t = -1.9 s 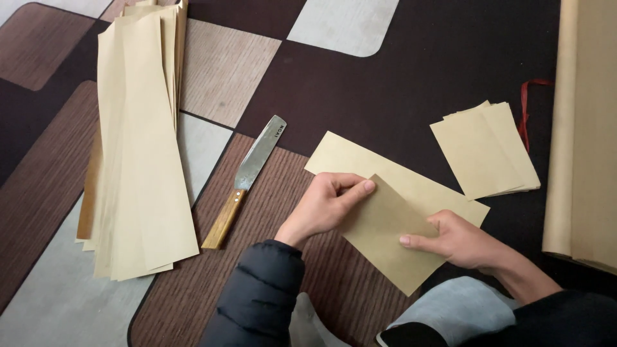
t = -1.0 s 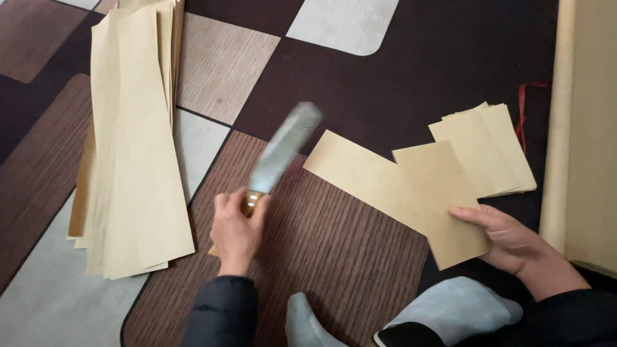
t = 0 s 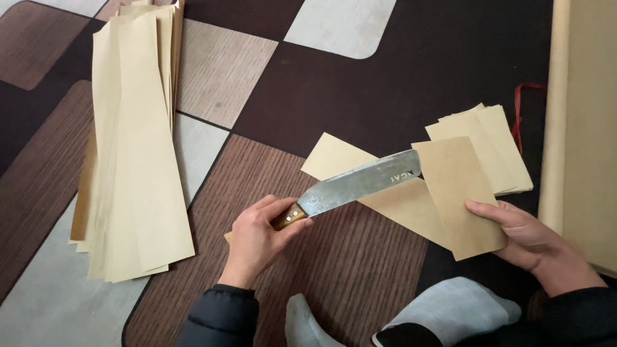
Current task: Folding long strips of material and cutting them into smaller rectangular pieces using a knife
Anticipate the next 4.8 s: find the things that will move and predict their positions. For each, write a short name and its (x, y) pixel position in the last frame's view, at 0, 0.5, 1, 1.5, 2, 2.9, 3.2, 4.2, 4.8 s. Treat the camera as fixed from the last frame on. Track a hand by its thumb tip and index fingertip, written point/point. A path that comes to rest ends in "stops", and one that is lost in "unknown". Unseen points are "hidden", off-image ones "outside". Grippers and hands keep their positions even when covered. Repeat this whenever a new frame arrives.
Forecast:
wooden-handled knife: (325, 197) (323, 195) (337, 190) (362, 183) (341, 194) (347, 196) (350, 192) (238, 185) (238, 185)
folded tan paper piece: (459, 198) (459, 198) (430, 203) (420, 208) (436, 211) (427, 219) (420, 224) (476, 149) (473, 148)
tan paper strip: (390, 200) (390, 200) (390, 200) (390, 200) (390, 200) (390, 200) (390, 200) (390, 200) (362, 200)
left hand: (310, 222)/(298, 202) (309, 221)/(296, 201) (326, 213)/(314, 190) (350, 204)/(337, 183) (325, 217)/(312, 192) (333, 219)/(320, 192) (338, 213)/(325, 186) (359, 206)/(353, 183) (336, 211)/(329, 191)
right hand: (468, 204)/(450, 201) (468, 205)/(450, 201) (440, 213)/(427, 211) (429, 218)/(417, 211) (447, 218)/(435, 221) (437, 229)/(426, 222) (433, 233)/(423, 240) (512, 151)/(524, 141) (406, 231)/(425, 200)

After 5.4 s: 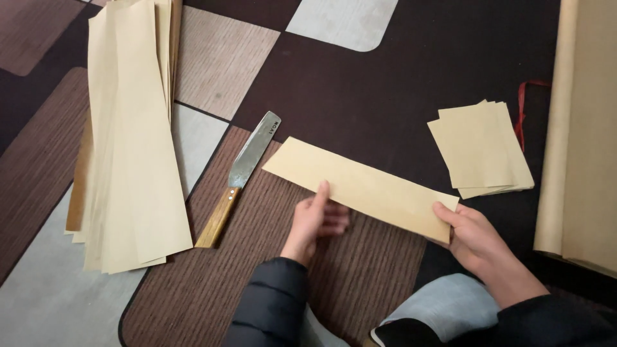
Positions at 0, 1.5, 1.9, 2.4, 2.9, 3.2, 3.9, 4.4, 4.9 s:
tan paper strip: (364, 189) (392, 210) (385, 212) stops
left hand: (325, 181)/(337, 201) (388, 223)/(389, 196) (348, 214)/(350, 186) (352, 218)/(353, 188) (352, 218)/(353, 189) (353, 218)/(353, 190) (342, 212)/(350, 189) (340, 189)/(349, 168) (342, 225)/(351, 184)
right hand: (438, 206)/(434, 206) (409, 209)/(409, 210) (410, 210)/(410, 210) (414, 209)/(409, 210) stops

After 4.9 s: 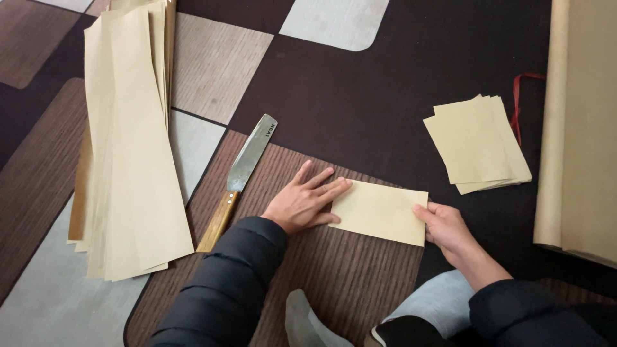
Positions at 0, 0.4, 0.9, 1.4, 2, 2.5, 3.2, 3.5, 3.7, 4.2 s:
wooden-handled knife: (236, 183) (236, 183) (236, 183) (236, 183) (240, 184) (323, 189) (324, 194) (340, 193) (367, 190) (366, 183)
tan paper strip: (379, 211) (385, 205) (401, 223) (395, 231) (432, 202) (469, 195) (465, 196) (445, 200) (432, 202) (427, 204)
left hand: (342, 225)/(350, 183) (351, 220)/(340, 180) (371, 189)/(369, 200) (370, 185)/(374, 193) (241, 205)/(226, 195) (309, 216)/(297, 196) (310, 220)/(297, 197) (327, 217)/(313, 195) (354, 211)/(340, 188) (352, 203)/(338, 180)
right hand: (416, 206)/(412, 206) (422, 203)/(419, 200) (438, 215)/(415, 216) (403, 236)/(395, 240) (439, 205)/(423, 209) (479, 198)/(462, 195) (476, 200)/(459, 203) (453, 207)/(443, 211) (441, 210)/(430, 214) (437, 213)/(428, 218)

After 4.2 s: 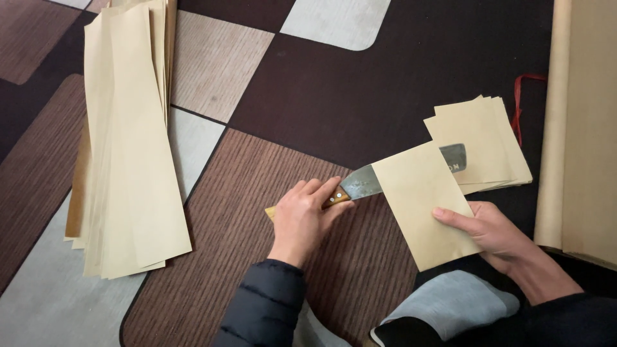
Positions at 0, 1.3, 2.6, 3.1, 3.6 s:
wooden-handled knife: (364, 182) (357, 192) (259, 182) stops
tan paper strip: (426, 204) (427, 215) (407, 202) (470, 139) (476, 144)
left hand: (351, 203)/(336, 179) (344, 213)/(331, 189) (387, 203)/(384, 201) (359, 187)/(355, 181) (355, 191)/(357, 185)
right hand: (435, 214)/(426, 219) (436, 224)/(426, 231) (412, 210)/(413, 216) (502, 168)/(503, 169) (514, 169)/(525, 174)

